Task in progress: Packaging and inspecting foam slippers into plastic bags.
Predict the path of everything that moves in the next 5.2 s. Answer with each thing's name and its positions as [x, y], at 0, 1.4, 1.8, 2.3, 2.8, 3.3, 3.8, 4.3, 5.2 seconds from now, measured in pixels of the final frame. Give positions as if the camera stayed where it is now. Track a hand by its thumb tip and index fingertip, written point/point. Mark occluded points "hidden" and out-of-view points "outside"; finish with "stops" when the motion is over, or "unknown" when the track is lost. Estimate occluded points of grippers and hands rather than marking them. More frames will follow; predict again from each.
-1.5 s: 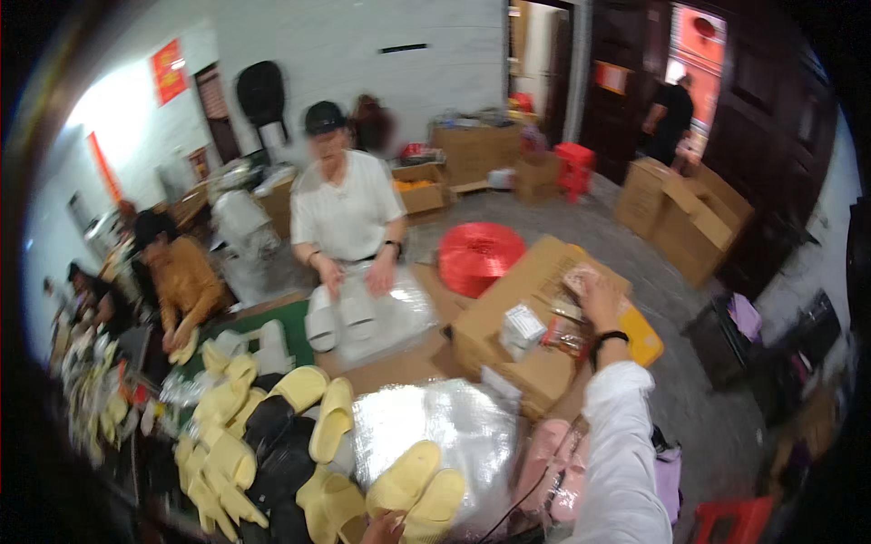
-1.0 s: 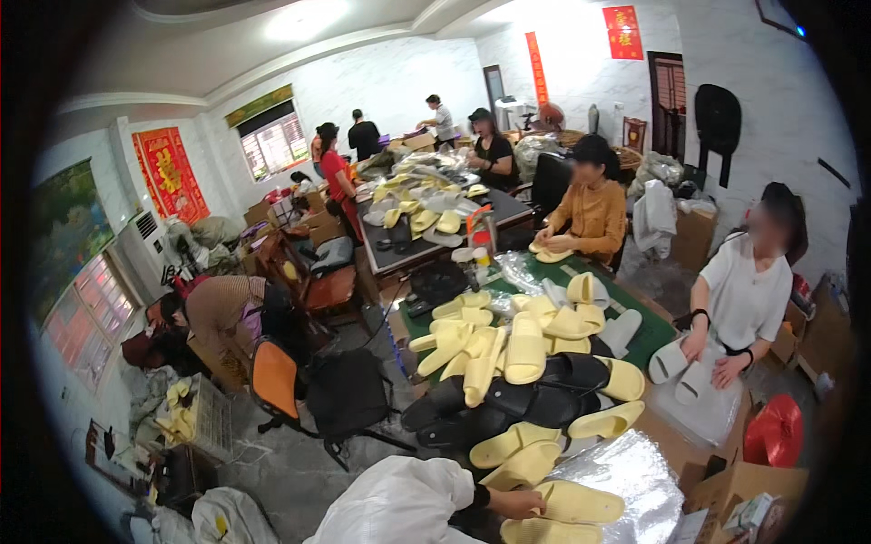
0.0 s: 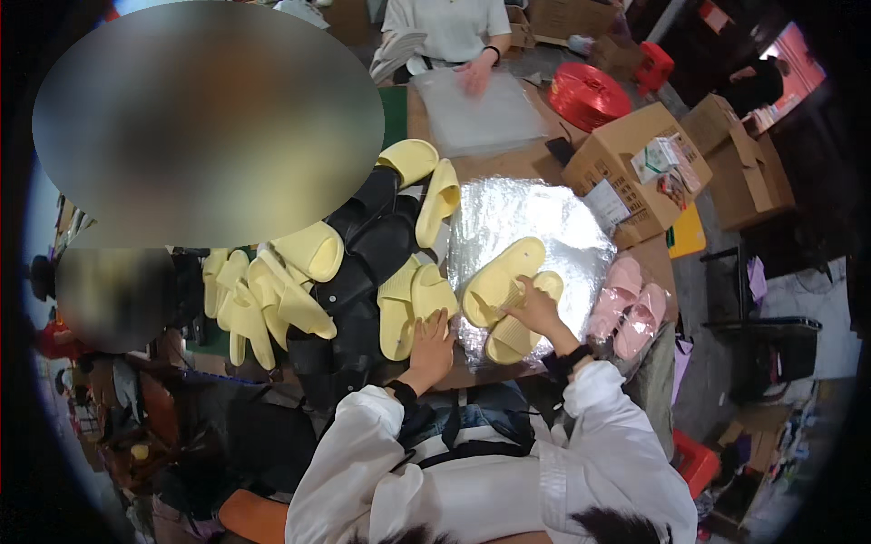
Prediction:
pair of yellow foam slippers: [513, 299] [530, 286] stops
left hand: [451, 347]/[453, 327] outside [397, 542]/outside [332, 536]/[335, 538] [355, 515]/[368, 510] outside outside/[346, 540] outside [301, 376]/[298, 368]
right hand: [508, 304]/[518, 291] [522, 396]/[511, 380] [450, 448]/[437, 438] [459, 534]/[448, 539] [466, 541]/[486, 533] [407, 520]/[387, 506] [402, 486]/[386, 477] [405, 503]/[395, 493] [431, 514]/[418, 511]

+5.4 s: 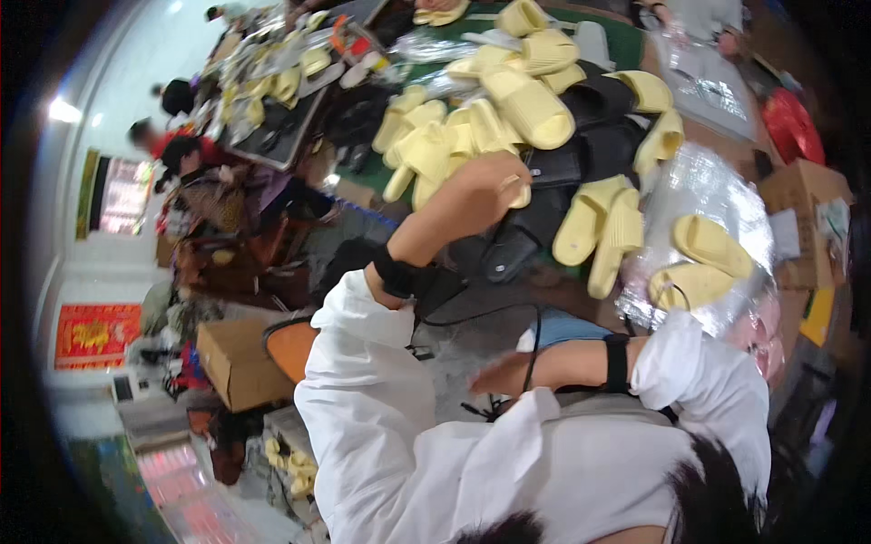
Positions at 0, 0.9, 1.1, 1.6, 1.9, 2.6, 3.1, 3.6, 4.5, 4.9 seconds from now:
pair of yellow foam slippers: [702, 265] [703, 268] [692, 270] [718, 268] [724, 263] [724, 263] [715, 266] [698, 258] [714, 298] [711, 290]
left hand: [526, 185]/[526, 178] [639, 284]/[646, 282] [631, 280]/[646, 275] [631, 267]/[644, 265] [654, 204]/[665, 201] [632, 271]/[644, 267] [642, 280]/[656, 264] [639, 301]/[650, 285] [643, 289]/[656, 274] [629, 297]/[648, 273]
right hand: [509, 414]/[480, 396] [699, 283]/[713, 273] [677, 271]/[693, 257] [710, 261]/[719, 251] [633, 301]/[630, 290] [493, 344]/[486, 335] [713, 244]/[724, 251] [691, 280]/[695, 248] [710, 284]/[716, 286] [701, 293]/[706, 274]

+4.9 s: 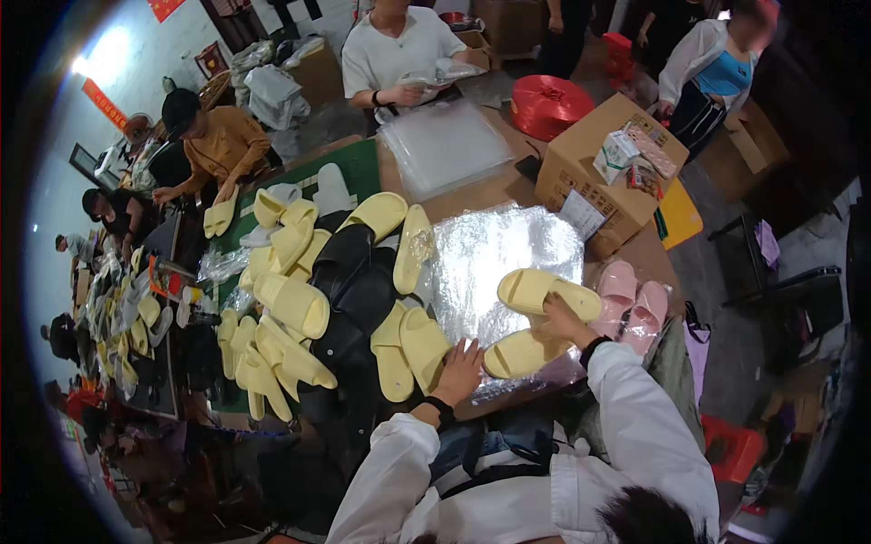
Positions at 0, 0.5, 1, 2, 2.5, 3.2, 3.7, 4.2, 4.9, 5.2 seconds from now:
pair of yellow foam slippers: [542, 321] [527, 326] [553, 343] [557, 362] [531, 327] [482, 306] [487, 377] [667, 322] [640, 301] [640, 301]
clear plastic bag: hidden [510, 290] [499, 294] [508, 293] [512, 303] [490, 309] [492, 376] [670, 326] [635, 318] [635, 318]
left hand: [480, 376]/[482, 348] [477, 378]/[482, 349] [472, 370]/[475, 352] [492, 360]/[496, 331] [503, 384]/[531, 363] [472, 342]/[475, 312] [463, 339]/[488, 341] [611, 336]/[629, 327] [478, 381]/[476, 373] [444, 386]/[438, 371]
right hand: [540, 326]/[534, 307] [533, 338]/[531, 317] [562, 346]/[561, 341] [553, 376]/[555, 367] [533, 335]/[536, 335] [509, 326]/[515, 302] [549, 376]/[544, 369] [749, 338]/[739, 328] [681, 336]/[691, 314] [503, 363]/[495, 347]

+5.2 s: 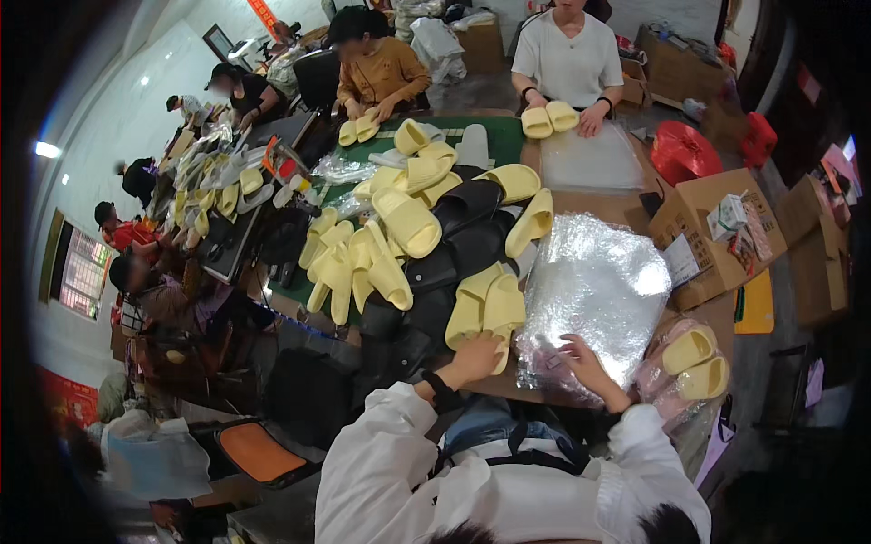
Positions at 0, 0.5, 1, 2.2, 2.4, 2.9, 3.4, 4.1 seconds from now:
pair of yellow foam slippers: [486, 307] [493, 308] [474, 320] [604, 318] [597, 319] [599, 360] [611, 394] [616, 308]
clear plastic bag: hidden hidden hidden [594, 293] [594, 293] [591, 298] [596, 297] [598, 311]
left hand: [500, 355]/[501, 340] [477, 328]/[465, 306] [447, 318]/[450, 319] [543, 378]/[560, 365] [544, 378]/[561, 364] [543, 362]/[553, 352] [554, 360]/[584, 342] [521, 326]/[536, 295]
right hand: [562, 356]/[561, 339] [506, 317]/[498, 312] [520, 313]/[512, 324] [565, 331]/[567, 323] [567, 344]/[573, 333] [594, 379]/[596, 365] [592, 399]/[597, 394] [591, 308]/[604, 307]

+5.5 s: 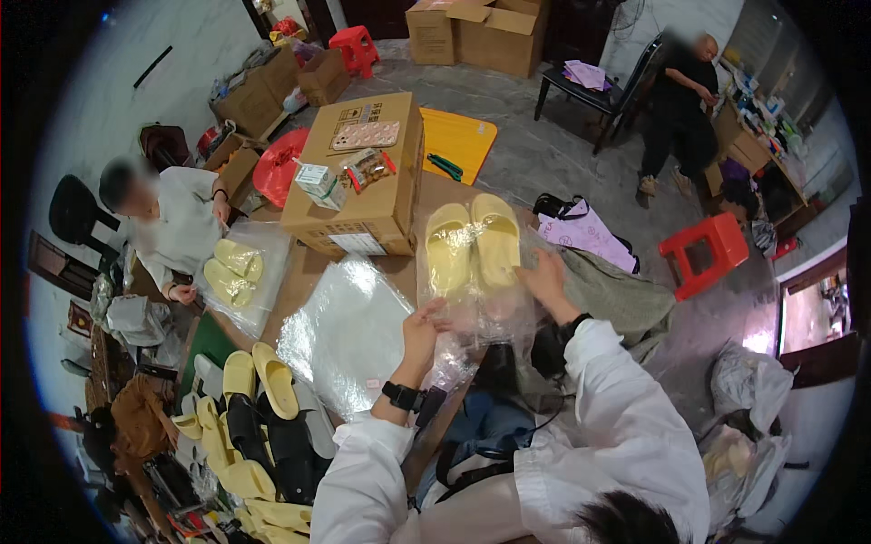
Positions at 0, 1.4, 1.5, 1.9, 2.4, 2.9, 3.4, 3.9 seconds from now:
pair of yellow foam slippers: [472, 248] [482, 250] [474, 259] [488, 257] [686, 301] [553, 370] [604, 346] [628, 341]
bagged pair of pink slippers: [490, 306] [481, 314] [466, 313] [478, 306] [516, 339] [552, 369] [579, 393] [558, 367]
clear plastic bag: [475, 269] [481, 271] [472, 277] [484, 273] [687, 353] [579, 399] [606, 357] hidden
green woven sack: [615, 302] [615, 302] [615, 302] [615, 302] [615, 302] [587, 309] [578, 310] [568, 310]
left hand: [436, 322]/[441, 300] [459, 332]/[459, 310] [454, 345]/[456, 320] [474, 335]/[472, 300] [559, 372]/[561, 358] [521, 397]/[523, 391] [523, 423]/[524, 416] [542, 441]/[543, 438]
right hand: [514, 275]/[529, 250] [519, 300]/[517, 295] [501, 335]/[503, 316] [528, 298]/[519, 296] [735, 370]/[728, 357] [623, 403]/[611, 401] [616, 355]/[614, 347] [623, 342]/[616, 336]

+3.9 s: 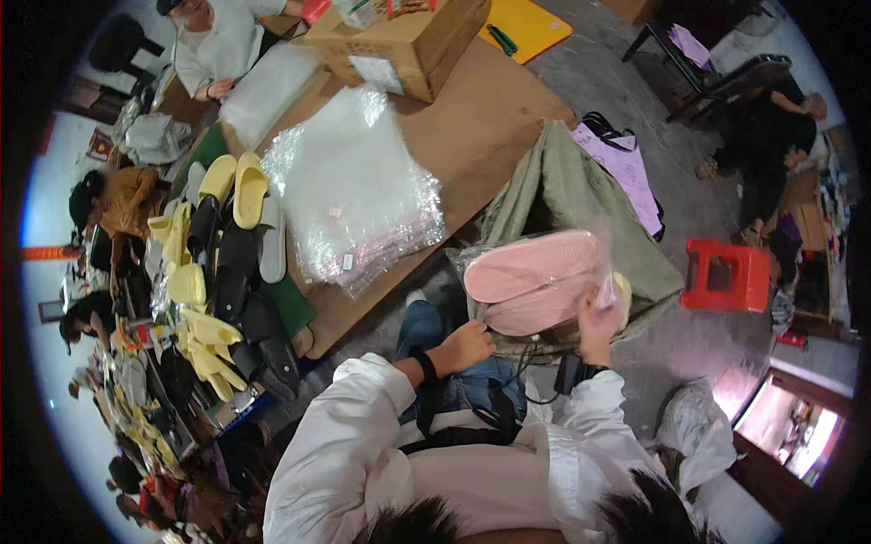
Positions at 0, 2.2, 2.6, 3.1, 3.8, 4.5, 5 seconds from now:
pair of yellow foam slippers: hidden [203, 304] [203, 285] [200, 259] [338, 182] [331, 182] [331, 182]
green woven sack: [572, 224] hidden hidden hidden [451, 164] stops
left hand: [482, 353]/[485, 351] [236, 301]/[211, 310] [205, 281]/[187, 281] [194, 261]/[200, 252] [346, 200]/[350, 192] [380, 267]/[385, 255] [379, 261]/[380, 258]
right hand: [613, 293]/[609, 283] [358, 212]/[363, 207] [366, 206]/[362, 196] [371, 201]/[368, 188] [379, 276]/[381, 271] [357, 206]/[361, 202] [439, 30]/[444, 30]

